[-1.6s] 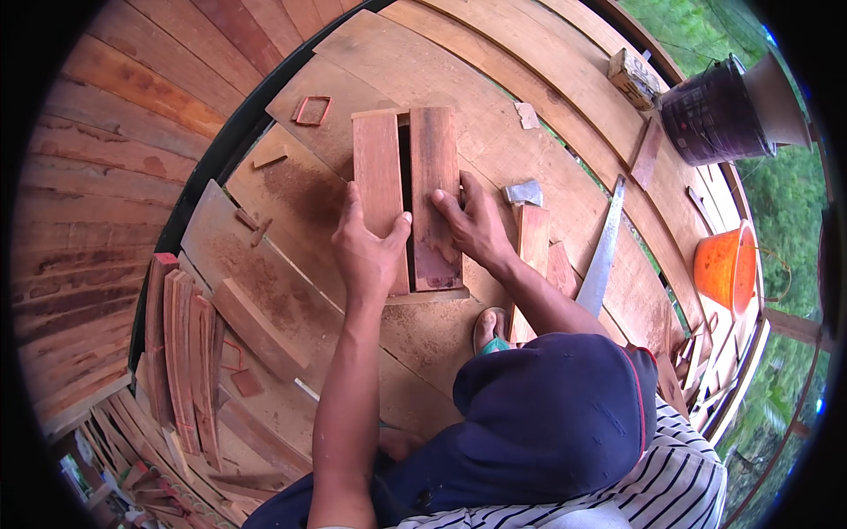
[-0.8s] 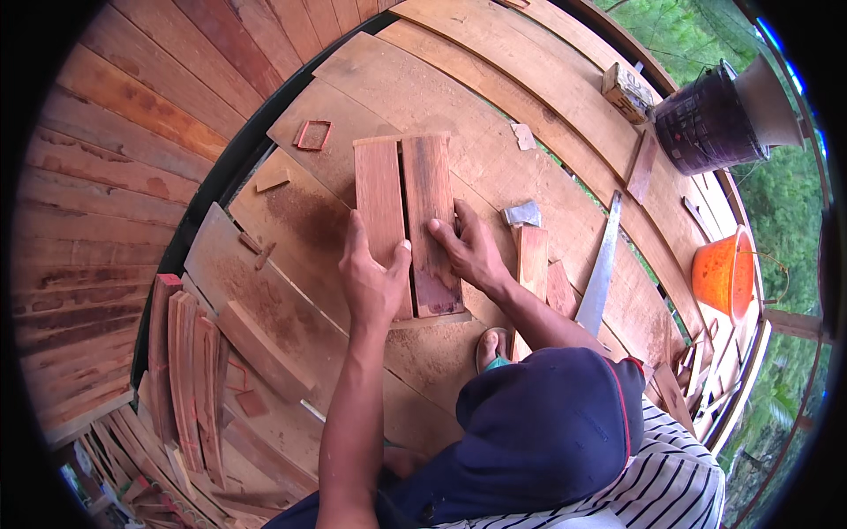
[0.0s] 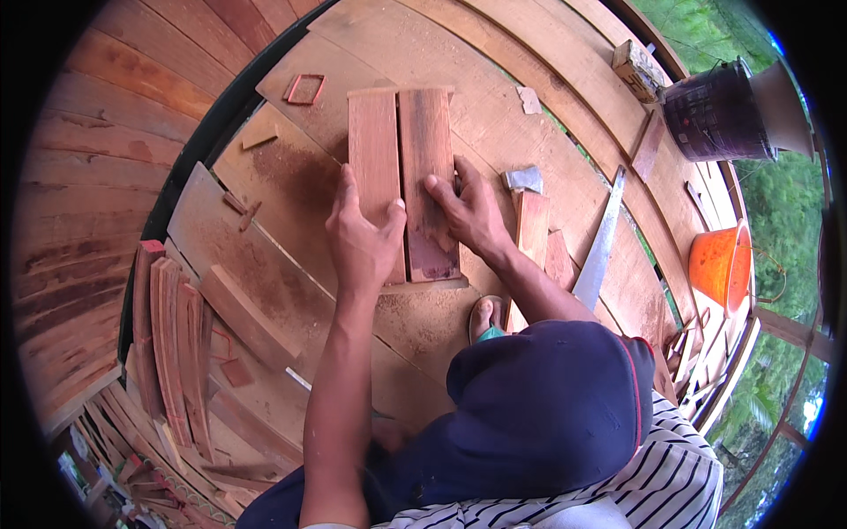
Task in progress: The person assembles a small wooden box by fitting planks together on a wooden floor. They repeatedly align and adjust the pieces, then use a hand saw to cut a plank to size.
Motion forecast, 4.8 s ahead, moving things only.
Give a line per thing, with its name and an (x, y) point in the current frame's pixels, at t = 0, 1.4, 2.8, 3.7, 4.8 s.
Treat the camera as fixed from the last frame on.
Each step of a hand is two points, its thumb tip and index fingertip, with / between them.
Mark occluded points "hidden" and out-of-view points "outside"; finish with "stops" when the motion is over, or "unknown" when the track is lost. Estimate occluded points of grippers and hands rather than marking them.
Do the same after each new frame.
dark-stained wooden plank: (427, 180) (421, 197) (424, 183) stops
left hand: (393, 205)/(345, 170) (393, 246)/(339, 203) (393, 205)/(344, 170) (392, 202)/(343, 169) (388, 200)/(339, 167)
right hand: (430, 181)/(438, 169) (417, 228)/(433, 207) (422, 185)/(431, 174) stops

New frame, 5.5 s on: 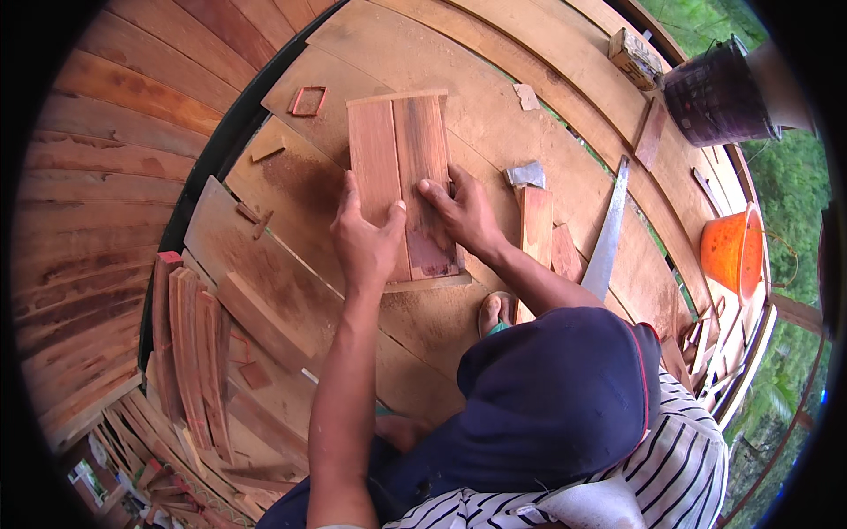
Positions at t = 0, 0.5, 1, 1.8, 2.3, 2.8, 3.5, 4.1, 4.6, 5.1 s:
dark-stained wooden plank: (425, 183) (426, 185) (425, 185) (459, 169) (510, 171) (437, 179) (429, 186) stops
right hand: (423, 185)/(429, 177) (424, 189)/(432, 178) (425, 188)/(433, 177) (464, 163)/(460, 151) (525, 144)/(492, 139) (438, 162)/(438, 150) (427, 172)/(429, 162) stops

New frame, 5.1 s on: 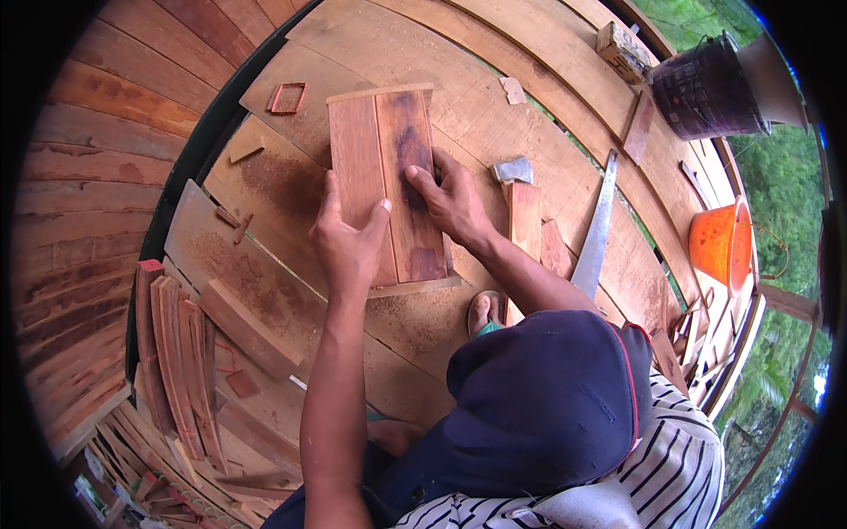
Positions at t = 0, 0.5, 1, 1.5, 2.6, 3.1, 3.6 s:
plain reddish wooden plank: (360, 186) (355, 189) (352, 187) (362, 184) (368, 184) (378, 171) (382, 169)
dark-stained wooden plank: (410, 183) (405, 183) (404, 183) (412, 177) (416, 176) (430, 172) (430, 172)
left hand: (384, 204)/(331, 177) (385, 208)/(326, 175) (388, 208)/(327, 176) (392, 201)/(335, 172) (391, 195)/(335, 168) (402, 190)/(343, 164) (403, 190)/(345, 163)

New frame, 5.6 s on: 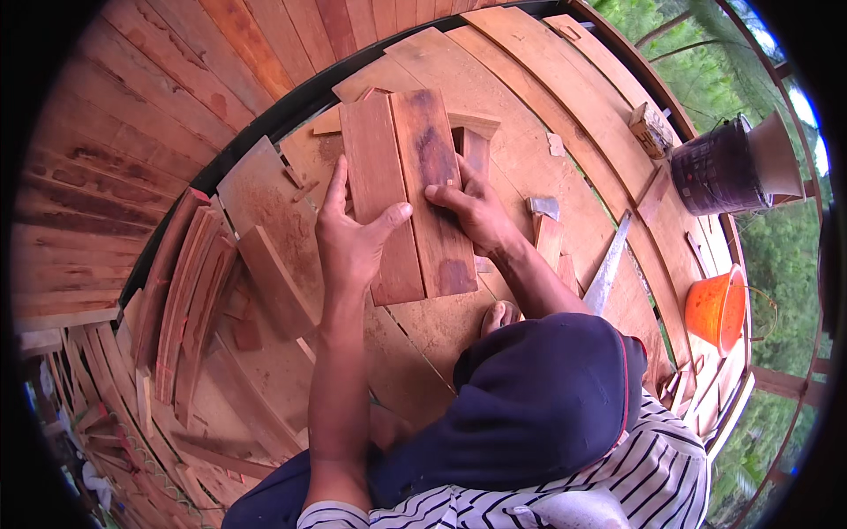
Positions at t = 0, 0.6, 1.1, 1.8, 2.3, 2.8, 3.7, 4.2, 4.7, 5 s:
plain reddish wooden plank: (379, 196) (382, 192) (377, 193) (335, 240) (330, 231) (311, 223) (360, 299) (364, 295) stops
dark-stained wooden plank: (433, 189) (437, 187) (440, 188) (381, 228) (383, 220) (374, 211) (393, 291) stops
left hand: (408, 203)/(349, 159) (407, 209)/(348, 158) (413, 228)/(338, 166) (362, 256)/(304, 217) (360, 252)/(294, 211) (351, 251)/(281, 207) (378, 304)/(349, 277) (380, 303)/(338, 281) stops
right hand: (428, 187)/(423, 155) (431, 191)/(428, 153) (436, 210)/(435, 158) (373, 239)/(370, 201) (375, 235)/(373, 191) (367, 235)/(362, 183) (390, 289)/(385, 268) (394, 284)/(400, 267) (400, 281)/(408, 257) (400, 285)/(401, 254)

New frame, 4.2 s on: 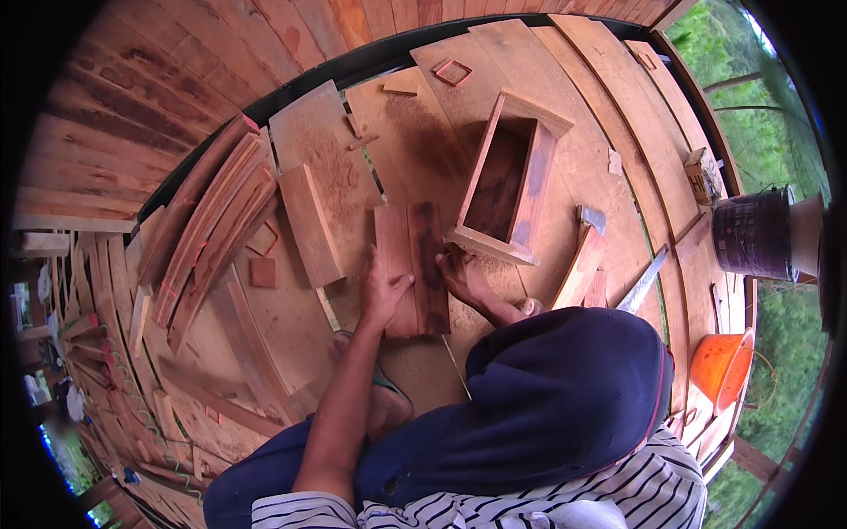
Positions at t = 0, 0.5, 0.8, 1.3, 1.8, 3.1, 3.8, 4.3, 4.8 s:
plain reddish wooden plank: (396, 264) (397, 265) (399, 263) (402, 261) (396, 264) (444, 228) (443, 230) hidden hidden
dark-stained wooden plank: (429, 267) (430, 267) (431, 267) (431, 267) (427, 268) (478, 227) (475, 229) hidden hidden
left hand: (410, 277)/(372, 244) (411, 276)/(371, 245) (411, 277)/(372, 244) (414, 279)/(393, 227) (410, 278)/(397, 228) (457, 241)/(443, 190) (454, 242)/(441, 191) (467, 234)/(452, 195) (530, 244)/(539, 204)
right hand: (430, 261)/(439, 246) (434, 260)/(449, 238) (435, 264)/(443, 234) (436, 265)/(447, 234) (430, 266)/(444, 234) (483, 230)/(492, 205) (478, 231)/(487, 207) (485, 237)/(491, 226) (503, 307)/(506, 289)

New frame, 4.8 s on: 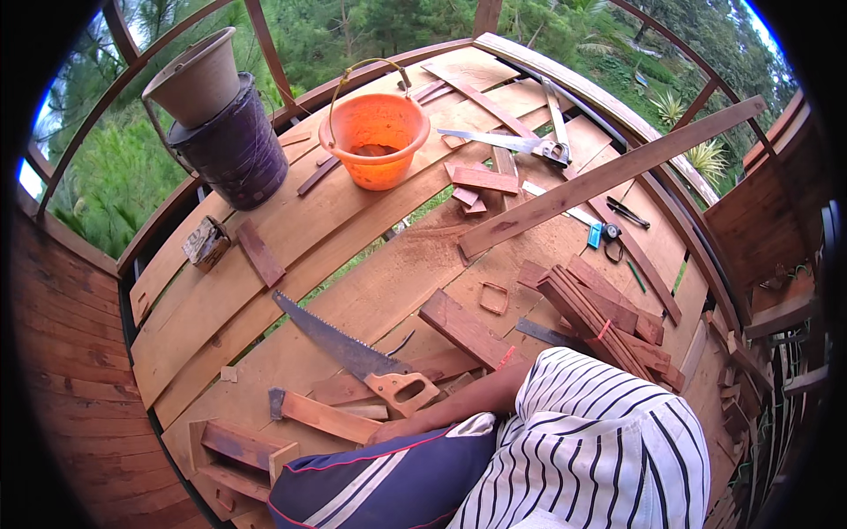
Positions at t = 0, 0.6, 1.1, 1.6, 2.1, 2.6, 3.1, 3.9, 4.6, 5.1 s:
long thin wooden strip: (324, 171) (324, 171) (324, 171) (324, 171) (324, 171) (324, 171) (324, 171) (291, 279) (330, 272) (331, 272)
left hand: (313, 466)/(282, 458) (358, 463)/(336, 443) (360, 483)/(344, 467) (358, 507)/(347, 495) outside outside (340, 523)/(338, 526) outside outside outside
right hand: (373, 463)/(360, 458) (356, 458)/(344, 450) (368, 447)/(355, 440) (352, 450)/(339, 442) (366, 442)/(354, 436) (295, 258)/(296, 254) (317, 194)/(307, 187) (323, 399)/(320, 392) (361, 404)/(340, 391) (369, 405)/(356, 391)

